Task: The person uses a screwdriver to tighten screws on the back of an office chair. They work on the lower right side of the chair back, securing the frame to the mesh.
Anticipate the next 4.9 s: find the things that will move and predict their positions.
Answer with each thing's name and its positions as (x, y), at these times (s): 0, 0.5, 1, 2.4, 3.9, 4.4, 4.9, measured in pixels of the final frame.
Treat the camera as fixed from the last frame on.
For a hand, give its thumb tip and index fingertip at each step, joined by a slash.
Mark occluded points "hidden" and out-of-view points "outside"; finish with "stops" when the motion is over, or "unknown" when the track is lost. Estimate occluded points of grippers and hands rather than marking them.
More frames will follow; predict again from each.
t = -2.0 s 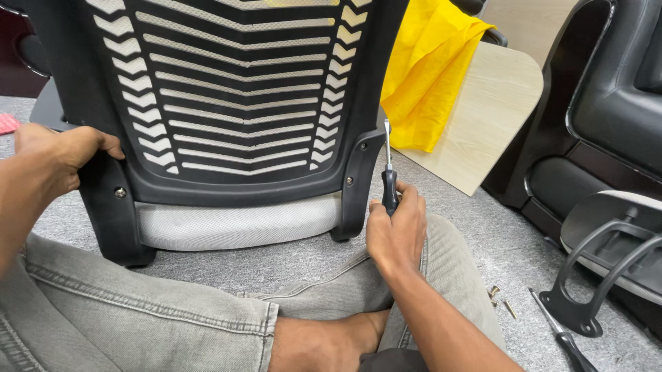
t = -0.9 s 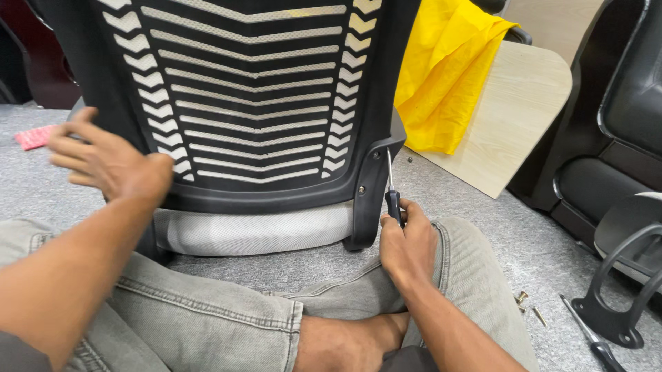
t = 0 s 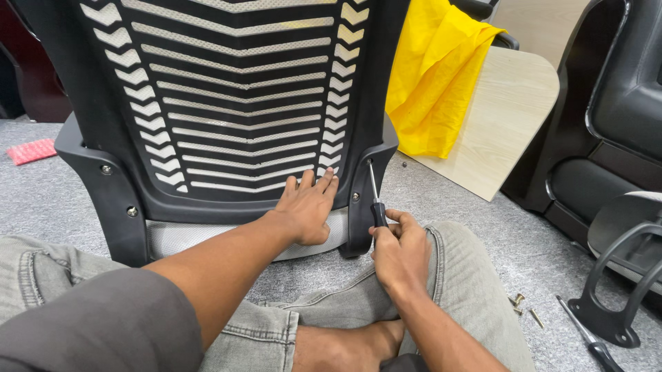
black-handled screwdriver: (378, 209) (378, 206) (381, 201) (378, 203) (382, 184) stops
left hand: (314, 228)/(331, 177) (333, 227)/(330, 185) (360, 208)/(333, 181) (376, 174)/(342, 178) (370, 169)/(340, 168) stops
right hand: (381, 229)/(387, 215) (380, 225)/(385, 210) (389, 221)/(385, 206) (381, 225)/(376, 204) (387, 179)/(384, 181) (377, 186)/(374, 190) (386, 186)/(380, 189)

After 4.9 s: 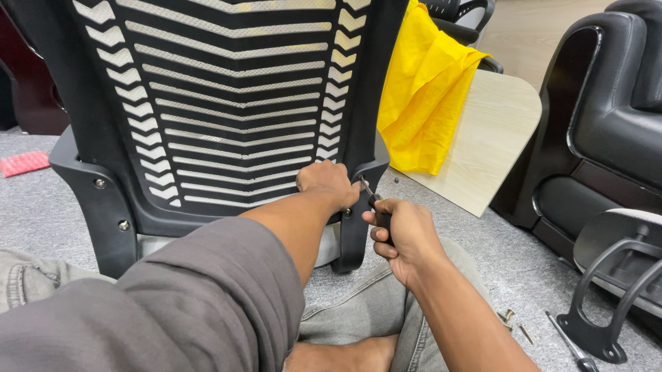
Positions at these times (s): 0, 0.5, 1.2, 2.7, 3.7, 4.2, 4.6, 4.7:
black-handled screwdriver: (378, 205) (372, 209) (369, 204) (371, 204) (377, 206) (393, 204) (377, 201) (377, 201)
right hand: (383, 205)/(376, 208) (378, 214)/(369, 215) (366, 214)/(357, 215) (369, 218)/(374, 213) (375, 226)/(374, 234) (402, 206)/(394, 202) (375, 212)/(372, 213) (373, 216)/(370, 216)

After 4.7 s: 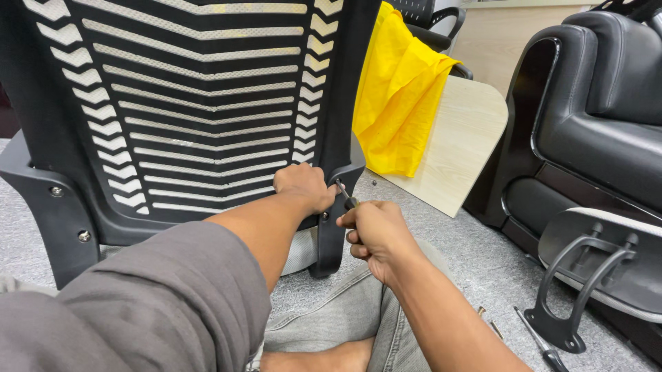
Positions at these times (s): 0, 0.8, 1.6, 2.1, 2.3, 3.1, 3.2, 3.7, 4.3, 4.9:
right hand: (347, 219)/(345, 220) (360, 213)/(359, 213) (357, 216)/(354, 221) (350, 227)/(351, 225) (352, 220)/(347, 225) (357, 220)/(353, 212) (350, 216)/(351, 204) (360, 214)/(351, 211) (353, 216)/(348, 218) (357, 217)/(355, 214)

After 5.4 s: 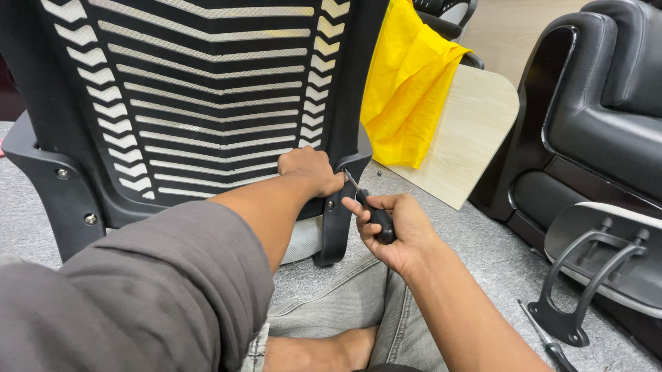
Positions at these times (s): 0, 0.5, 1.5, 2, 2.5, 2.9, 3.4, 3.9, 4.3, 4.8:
black-handled screwdriver: (365, 202) (363, 199) (365, 196) (355, 196) (359, 198) (356, 200) (350, 209) (360, 202) stops
right hand: (374, 201)/(365, 203) (368, 215)/(365, 203) (375, 198)/(370, 200) (360, 212)/(364, 205) (360, 203)/(359, 204) (351, 221)/(361, 196) (345, 229)/(355, 201) (361, 198)/(357, 195) (354, 208)/(362, 193) (362, 206)/(358, 208)

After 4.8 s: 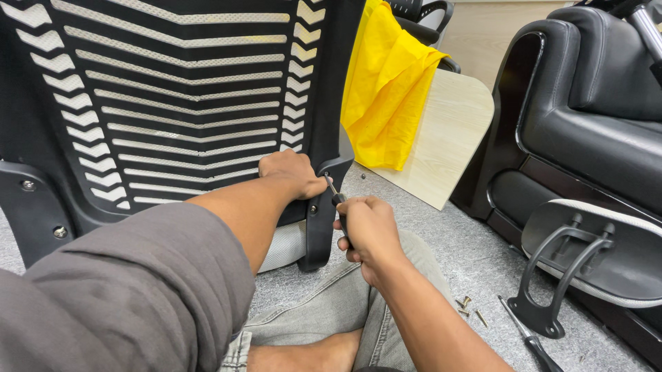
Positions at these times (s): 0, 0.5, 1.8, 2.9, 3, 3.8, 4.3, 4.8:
right hand: (344, 207)/(341, 209) (367, 203)/(356, 206) (363, 218)/(349, 216) (352, 201)/(346, 213) (347, 205)/(350, 204) (358, 201)/(354, 206) (352, 213)/(349, 210) (358, 200)/(353, 204)

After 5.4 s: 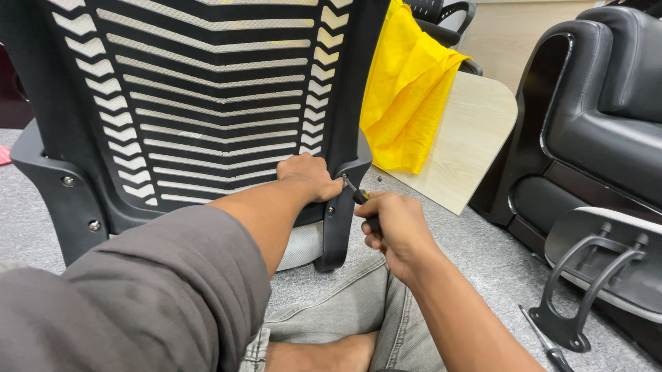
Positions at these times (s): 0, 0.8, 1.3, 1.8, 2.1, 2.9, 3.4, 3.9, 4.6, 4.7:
right hand: (363, 208)/(360, 206) (354, 219)/(356, 197) (361, 204)/(358, 198) (363, 205)/(360, 198) (367, 202)/(360, 204) (366, 206)/(360, 209) (373, 211)/(367, 211) (364, 220)/(365, 199) (379, 195)/(375, 198) (378, 194)/(374, 198)

